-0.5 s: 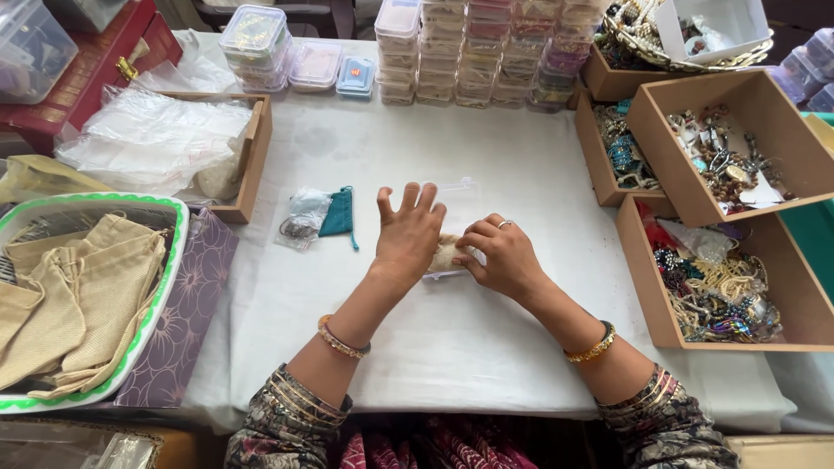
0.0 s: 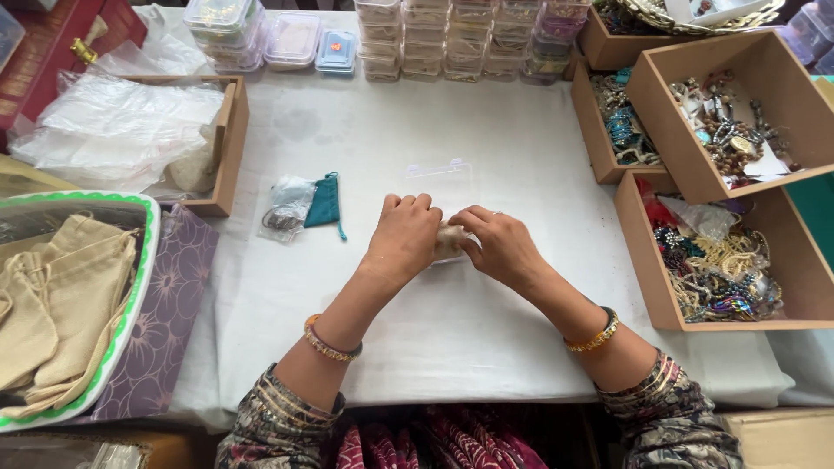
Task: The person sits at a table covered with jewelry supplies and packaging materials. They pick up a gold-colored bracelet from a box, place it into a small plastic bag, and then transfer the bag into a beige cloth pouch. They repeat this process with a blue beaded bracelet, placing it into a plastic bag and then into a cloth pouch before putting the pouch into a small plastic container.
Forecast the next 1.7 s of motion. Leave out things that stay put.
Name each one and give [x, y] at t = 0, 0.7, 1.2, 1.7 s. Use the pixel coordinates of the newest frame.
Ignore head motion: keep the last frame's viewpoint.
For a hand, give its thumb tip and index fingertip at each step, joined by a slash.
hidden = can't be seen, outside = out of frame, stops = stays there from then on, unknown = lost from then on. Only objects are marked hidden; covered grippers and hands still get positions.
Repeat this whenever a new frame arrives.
left hand: [430, 241]/[431, 230] [424, 240]/[436, 234] [422, 219]/[425, 188] [422, 258]/[443, 217]
right hand: [460, 242]/[454, 226] [464, 221]/[481, 168] [466, 265]/[473, 237] [462, 266]/[453, 224]

